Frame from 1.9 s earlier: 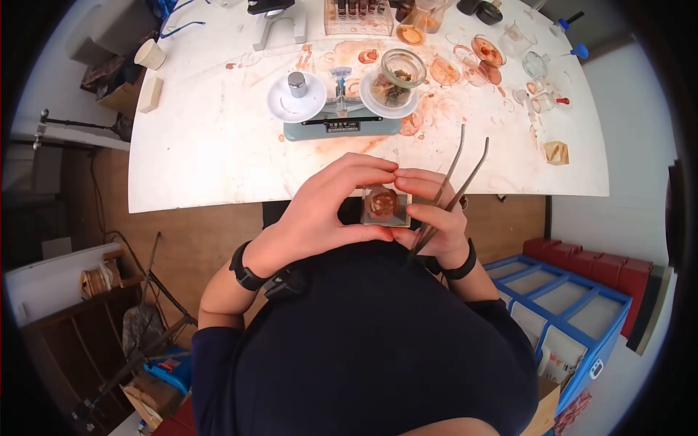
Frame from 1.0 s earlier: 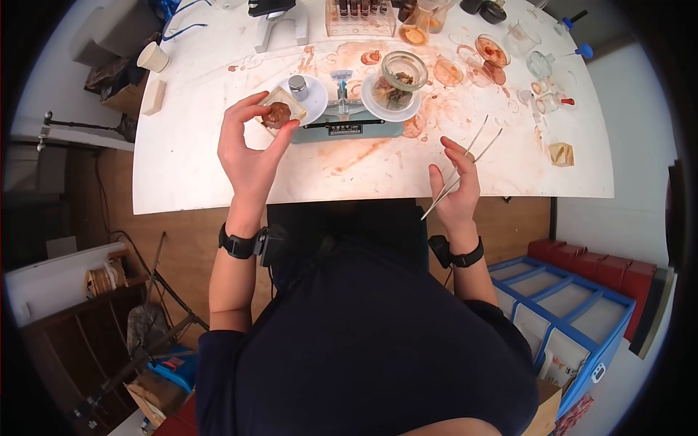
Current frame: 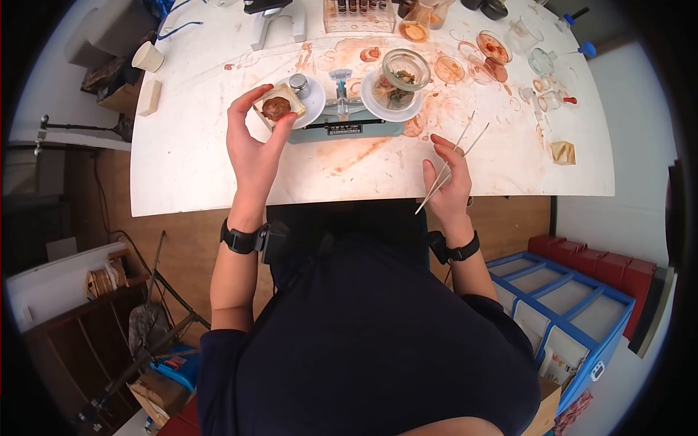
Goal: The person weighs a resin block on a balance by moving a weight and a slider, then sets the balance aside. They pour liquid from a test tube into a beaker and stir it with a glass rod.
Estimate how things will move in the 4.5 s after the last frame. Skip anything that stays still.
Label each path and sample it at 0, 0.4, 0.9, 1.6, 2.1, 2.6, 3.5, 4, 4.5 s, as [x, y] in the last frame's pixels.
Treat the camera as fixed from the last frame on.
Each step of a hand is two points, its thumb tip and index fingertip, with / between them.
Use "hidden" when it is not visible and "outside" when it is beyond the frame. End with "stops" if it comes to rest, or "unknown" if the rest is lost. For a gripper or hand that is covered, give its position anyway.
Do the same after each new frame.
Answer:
left hand: [292, 114]/[263, 89] [292, 117]/[262, 86] [291, 120]/[256, 87] [295, 121]/[282, 105] [295, 121]/[282, 99] [295, 120]/[281, 95] [407, 153]/[419, 124] stops

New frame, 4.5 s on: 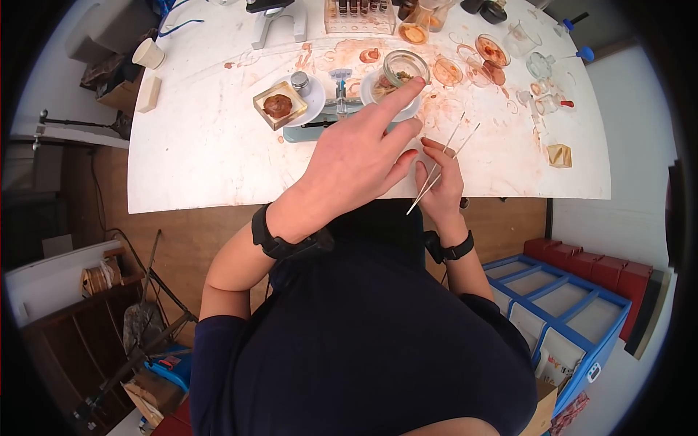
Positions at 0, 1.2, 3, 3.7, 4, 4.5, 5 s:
clear resin block with round brown specimen: [280, 105] [280, 105] [248, 117] [275, 103] stops
left hand: [404, 153]/[416, 125] [399, 168]/[418, 145] [254, 129]/[225, 106] [279, 118]/[266, 108] [281, 116]/[269, 107] [283, 117]/[273, 107] [265, 117]/[244, 92]

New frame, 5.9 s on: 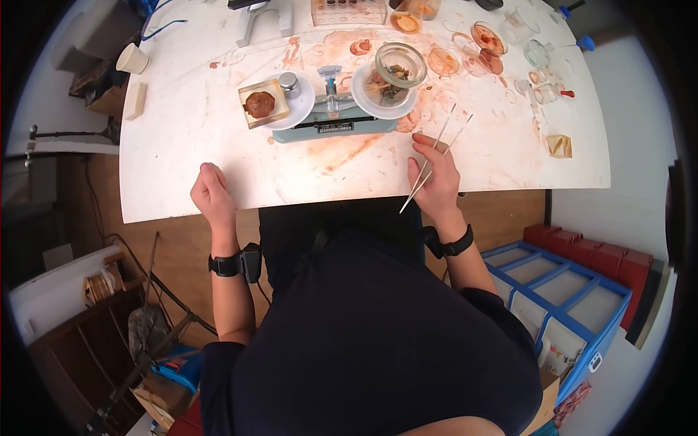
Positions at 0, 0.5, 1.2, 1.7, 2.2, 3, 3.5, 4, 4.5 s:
long metal tweezers: [436, 157] [436, 157] [435, 157] [459, 154] [451, 95] [455, 86] [494, 160] [506, 167] [509, 146]
glass jar with dried plant bits: [395, 74] [395, 74] [395, 74] [395, 74] [395, 72] [398, 65] [425, 133] [449, 139] [480, 128]
left hand: [203, 163]/[218, 188] [209, 163]/[222, 187] [210, 163]/[223, 187] [211, 163]/[222, 187] [213, 163]/[222, 186] stops

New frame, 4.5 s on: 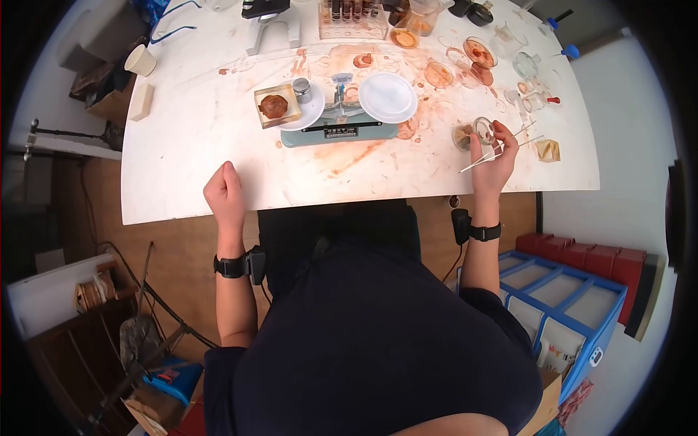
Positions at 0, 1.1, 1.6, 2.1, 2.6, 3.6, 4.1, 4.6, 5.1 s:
long metal tweezers: [501, 149] [562, 164] [554, 162] [556, 165] [552, 178] [445, 108] [435, 109] stops
glass jar with dried plant bits: [473, 134] [487, 125] stops
yellowish resin block with long specimen: [548, 150] [548, 150] [547, 149] [547, 150] [545, 143] [401, 87] [390, 86] stops
right hand: [470, 135]/[494, 133] [550, 144]/[565, 152] [541, 149]/[556, 150] [545, 150]/[559, 153] [542, 153]/[562, 159] [397, 106]/[429, 76] [390, 104]/[418, 74] stops

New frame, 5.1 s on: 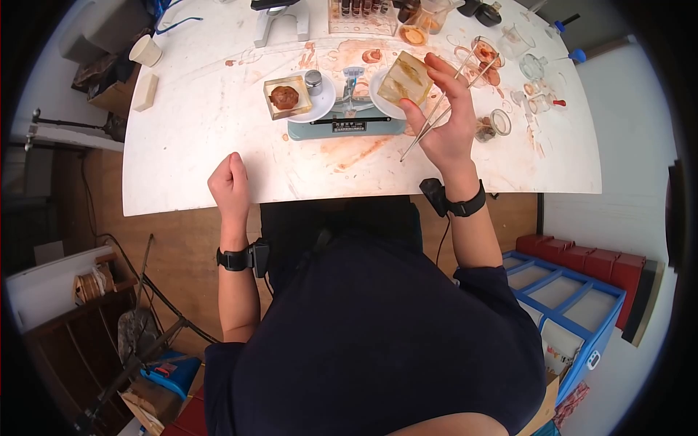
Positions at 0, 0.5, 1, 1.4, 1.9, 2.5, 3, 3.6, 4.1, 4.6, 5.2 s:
long metal tweezers: [447, 107] [477, 120] [505, 186] [506, 192] [505, 195] [504, 194] [476, 138] [446, 100] [440, 102] [471, 144] [461, 153]
yellowish resin block with long specimen: [405, 81] [435, 90] [474, 158] [474, 165] [474, 169] [472, 167] [439, 106] [411, 81] stops
small clean clear petri dish: [398, 90] [398, 90] [398, 90] [398, 90] [417, 95] [423, 89] [184, 142] [177, 127] [187, 111] [194, 96] [196, 97]
left hand: [234, 153]/[238, 176] [230, 157]/[239, 179] [381, 168]/[368, 170] [419, 126]/[428, 107] [407, 108]/[416, 78] [415, 99]/[434, 63] [192, 143]/[184, 121] [185, 133]/[171, 108] [192, 115]/[181, 92] [197, 101]/[189, 79] [254, 157]/[247, 136]
right hand: [400, 101]/[430, 71] [425, 111]/[464, 87] [462, 175]/[499, 162] [462, 180]/[496, 169] [461, 184]/[496, 173] [459, 183]/[495, 172] [426, 127]/[462, 105] [402, 100]/[430, 75] [396, 104]/[425, 78] [422, 135]/[458, 112] [417, 153]/[439, 134]

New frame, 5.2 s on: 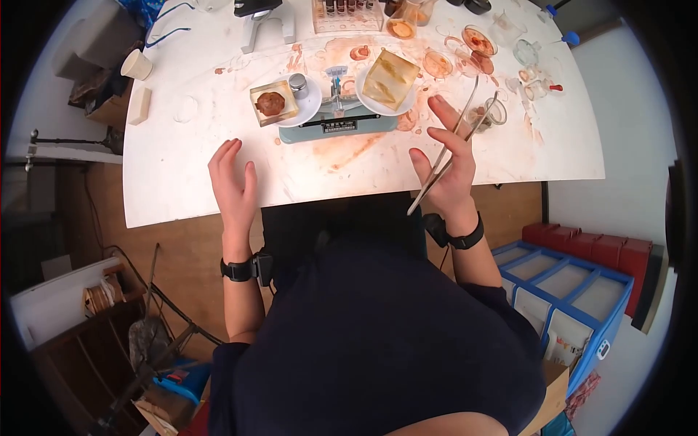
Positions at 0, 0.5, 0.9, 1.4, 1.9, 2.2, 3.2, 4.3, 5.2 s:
long metal tweezers: [453, 146] [431, 125] [433, 128] [428, 125] [428, 124] [429, 126] [447, 144] [438, 144] [436, 143]
left hand: [246, 163]/[239, 143] [244, 163]/[240, 147] [246, 164]/[243, 148] [245, 163]/[246, 149] [247, 163]/[247, 151] [247, 163]/[249, 151] [272, 143]/[261, 109] [292, 122]/[246, 77] [299, 122]/[247, 75]
right hand: [407, 149]/[427, 128] [387, 132]/[399, 112] [391, 131]/[402, 112] [391, 129]/[399, 112] [389, 130]/[397, 112] [390, 130]/[397, 114] [419, 135]/[433, 122] [414, 139]/[424, 125] [413, 139]/[423, 125]

